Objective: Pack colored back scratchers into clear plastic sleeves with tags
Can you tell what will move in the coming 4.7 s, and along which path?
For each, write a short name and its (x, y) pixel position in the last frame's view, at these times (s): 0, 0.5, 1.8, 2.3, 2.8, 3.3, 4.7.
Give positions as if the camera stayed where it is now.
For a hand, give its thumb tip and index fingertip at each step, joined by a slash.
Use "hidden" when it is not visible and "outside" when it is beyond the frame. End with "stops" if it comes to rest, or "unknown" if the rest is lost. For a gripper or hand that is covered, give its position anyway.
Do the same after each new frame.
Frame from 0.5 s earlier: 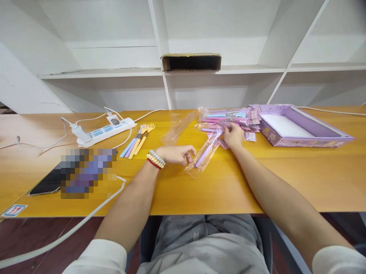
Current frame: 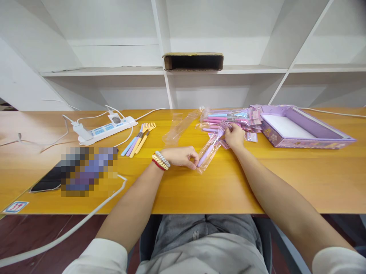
purple back scratcher in clear sleeve: (210, 148) (210, 141) (209, 122) (223, 116) (228, 123) hidden (229, 125)
small pink tag: (225, 145) (225, 145) (225, 145) (225, 145) (225, 145) (225, 145) (217, 148)
left hand: (196, 169)/(195, 168) (196, 152)/(195, 153) (198, 142)/(199, 142) (195, 134)/(194, 132) (204, 149)/(204, 146) (204, 150)/(204, 147) (205, 152)/(205, 149)
right hand: (227, 128)/(226, 130) (227, 126)/(227, 128) (197, 145)/(199, 145) (204, 130)/(209, 134) (210, 118)/(211, 125) unknown

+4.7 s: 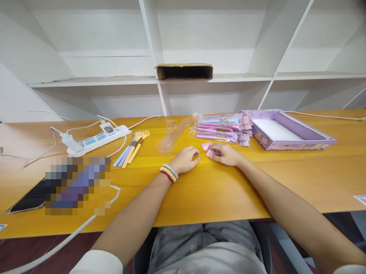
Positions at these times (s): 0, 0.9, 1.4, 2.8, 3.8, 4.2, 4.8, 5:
yellow telescopic back scratcher: (138, 146) (138, 146) (136, 150) (197, 150) (214, 149) (222, 150) stops
clear plastic sleeve: (176, 133) (176, 133) (176, 133) (176, 133) (176, 133) (176, 133) (176, 135) (168, 131)
left hand: (199, 159)/(200, 155) (173, 145)/(165, 145) (157, 140)/(153, 140) (197, 154)/(195, 152) (209, 162)/(209, 161) (166, 140)/(162, 139) (163, 146)/(161, 143) (164, 139)/(163, 138)
right hand: (211, 156)/(206, 150) (214, 156)/(213, 151) (216, 155)/(213, 151) (214, 153)/(213, 150) (213, 150)/(210, 153) (219, 139)/(219, 147) (216, 142)/(217, 150) (215, 144)/(216, 152)

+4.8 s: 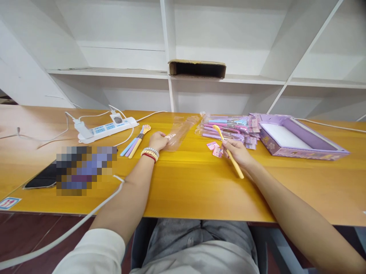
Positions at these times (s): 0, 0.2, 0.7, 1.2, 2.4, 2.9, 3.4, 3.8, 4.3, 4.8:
yellow telescopic back scratcher: (228, 151) (229, 153) (227, 152) (227, 152) (220, 155) (220, 155) (220, 156) (219, 156) (221, 154) (222, 153)
clear plastic sleeve: (182, 131) (176, 127) (186, 123) (196, 125) (187, 124) (186, 128) (186, 127) (188, 129) (187, 127) (194, 129)
left hand: (168, 141)/(167, 138) (170, 133)/(170, 132) (194, 137)/(186, 129) (209, 153)/(207, 142) (198, 143)/(198, 139) (201, 142)/(201, 143) (202, 140)/(201, 139) (203, 141)/(202, 140) (207, 146)/(205, 139) (211, 152)/(211, 141)
right hand: (223, 142)/(223, 150) (222, 143)/(222, 151) (222, 142)/(223, 150) (216, 148)/(221, 155) (215, 158)/(223, 162) (215, 156)/(221, 162) (214, 156)/(219, 162) (213, 156)/(218, 163) (214, 153)/(219, 160) (216, 151)/(218, 157)

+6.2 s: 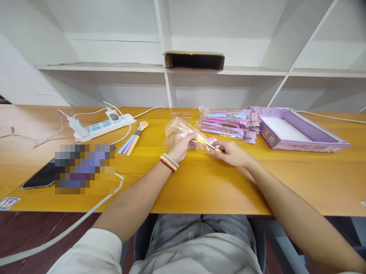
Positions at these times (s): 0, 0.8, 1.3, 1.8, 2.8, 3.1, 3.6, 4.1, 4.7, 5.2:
yellow telescopic back scratcher: (213, 148) (202, 139) (201, 139) (201, 140) (226, 121) (224, 125) (235, 136) (216, 136) (212, 126) (216, 123)
clear plastic sleeve: (186, 131) (177, 127) (178, 128) (172, 126) (172, 133) (178, 140) stops
left hand: (198, 134)/(196, 136) (188, 128)/(187, 131) (189, 129)/(189, 133) (192, 129)/(193, 133) (169, 127)/(169, 128) (177, 132)/(169, 123) (215, 146)/(217, 151) (204, 139)/(205, 140) (166, 126)/(164, 130) (125, 118)/(123, 122)
right hand: (213, 153)/(212, 150) (216, 150)/(213, 147) (215, 151)/(213, 149) (215, 151)/(214, 150) (231, 133)/(233, 141) (226, 139)/(223, 143) (213, 146)/(212, 150) (237, 126)/(235, 134) (284, 116)/(278, 128) (306, 121)/(304, 127)

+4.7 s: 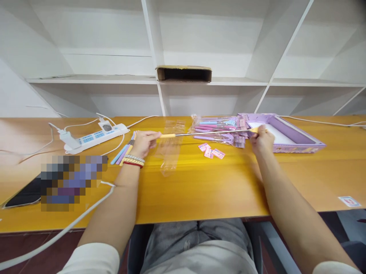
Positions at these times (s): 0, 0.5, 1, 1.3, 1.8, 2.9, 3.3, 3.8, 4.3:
yellow telescopic back scratcher: (203, 133) (206, 130) (199, 133) (205, 138) (204, 143) (214, 130) (207, 142) (211, 132) (202, 133)
left hand: (159, 135)/(157, 139) (119, 129)/(117, 133) (150, 128)/(149, 133) (184, 138)/(180, 142) (194, 149)/(187, 148) (150, 132)/(149, 130) (200, 146)/(195, 146) (126, 129)/(128, 140) (157, 129)/(156, 140)
right hand: (266, 122)/(263, 132) (286, 125)/(285, 131) (246, 126)/(247, 129) (231, 132)/(232, 135) (217, 137)/(213, 140) (296, 124)/(292, 125) (219, 135)/(220, 136) (300, 127)/(298, 125) (253, 123)/(251, 128)

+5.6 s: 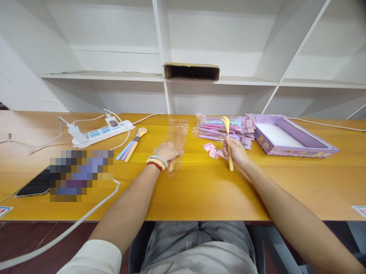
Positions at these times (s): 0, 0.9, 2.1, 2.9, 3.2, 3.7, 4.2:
yellow telescopic back scratcher: (228, 143) (218, 148) (216, 154) (214, 161) (214, 162) (213, 162) (212, 157)
clear plastic sleeve: (177, 147) (191, 121) (170, 131) (176, 134) (177, 131) (172, 135) (177, 134)
left hand: (184, 152)/(173, 153) (201, 140)/(199, 140) (194, 136)/(194, 141) (195, 144)/(195, 148) (195, 144)/(195, 149) (195, 143)/(196, 149) (191, 136)/(197, 144)
right hand: (227, 137)/(226, 146) (209, 153)/(212, 156) (212, 154)/(215, 161) (210, 163)/(209, 166) (208, 162)/(210, 165) (207, 160)/(207, 163) (207, 159)/(202, 154)

